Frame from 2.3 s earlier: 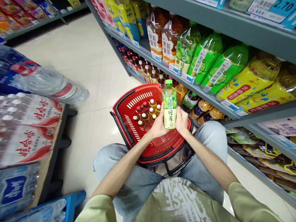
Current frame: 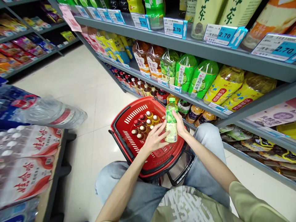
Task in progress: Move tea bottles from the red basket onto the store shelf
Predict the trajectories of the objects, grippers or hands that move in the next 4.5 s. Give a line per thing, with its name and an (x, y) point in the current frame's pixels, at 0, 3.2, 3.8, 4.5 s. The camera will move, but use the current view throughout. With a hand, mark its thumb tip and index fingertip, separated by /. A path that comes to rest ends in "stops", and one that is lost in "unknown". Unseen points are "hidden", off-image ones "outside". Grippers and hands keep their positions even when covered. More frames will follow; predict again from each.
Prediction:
green plum tea bottle: (172, 121) (175, 119) (172, 123) (171, 127)
left hand: (170, 141)/(170, 132) (175, 141)/(167, 123) (172, 135)/(176, 129) (175, 136)/(175, 132)
right hand: (173, 111)/(169, 112) (172, 111)/(175, 107) (171, 111)/(169, 110) (168, 113)/(168, 113)

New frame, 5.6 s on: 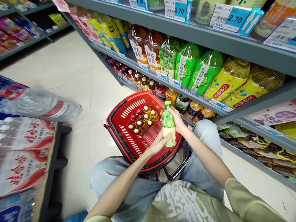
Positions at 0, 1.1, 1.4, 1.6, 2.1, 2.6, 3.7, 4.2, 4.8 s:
left hand: (172, 133)/(172, 125) (165, 128)/(175, 126) (164, 127)/(170, 123) (167, 128)/(167, 123) (168, 129)/(167, 125) (166, 130)/(169, 125) (166, 134)/(170, 124) (162, 126)/(169, 124) (166, 131)/(169, 124)
right hand: (167, 107)/(165, 110) (180, 102)/(168, 107) (170, 103)/(167, 107) (165, 108)/(169, 107) (165, 110)/(170, 109) (166, 108)/(167, 111) stops

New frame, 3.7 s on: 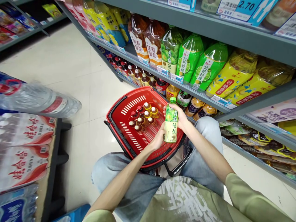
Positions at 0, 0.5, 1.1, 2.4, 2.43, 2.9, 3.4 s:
green plum tea bottle: (171, 121) (170, 121) (171, 121) (169, 122) (169, 121) (170, 121) (168, 115)
left hand: (167, 130)/(171, 121) (163, 123)/(170, 121) (167, 127)/(170, 121) (163, 122)/(168, 119) (163, 122)/(168, 118) (163, 122)/(167, 118) (165, 124)/(162, 116)

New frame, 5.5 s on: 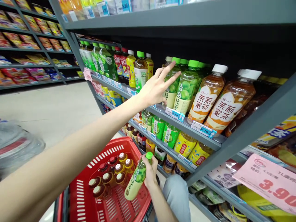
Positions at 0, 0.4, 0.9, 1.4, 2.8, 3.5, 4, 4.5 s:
green plum tea bottle: hidden (133, 183) (131, 182) (132, 181) (141, 178) (116, 135) (154, 80) (167, 90)
green plum tea bottle: (172, 85) (173, 86) (174, 86) (175, 85) (160, 86) (160, 86) hidden hidden
left hand: (175, 104)/(181, 73) (171, 99)/(182, 71) (170, 98)/(182, 72) (172, 95)/(183, 70) (134, 206)/(141, 171) (124, 178)/(137, 169) (128, 177)/(139, 172) (130, 177)/(141, 173)

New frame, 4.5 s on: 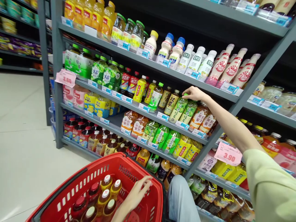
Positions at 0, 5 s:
left hand: (151, 181)/(153, 179) outside
right hand: (183, 97)/(183, 96) outside

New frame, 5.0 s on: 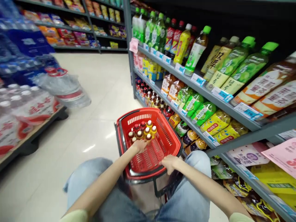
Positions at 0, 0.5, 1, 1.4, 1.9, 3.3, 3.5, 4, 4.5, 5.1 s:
yellow-label tea bottle with white cap: (141, 144) (143, 142) (144, 140) (150, 138) (173, 138) (173, 147) stops
left hand: (145, 150)/(148, 145) (145, 139)/(151, 137) (147, 144)/(152, 141) (149, 137)/(149, 137) (171, 155)/(168, 142) (166, 150)/(172, 158) stops

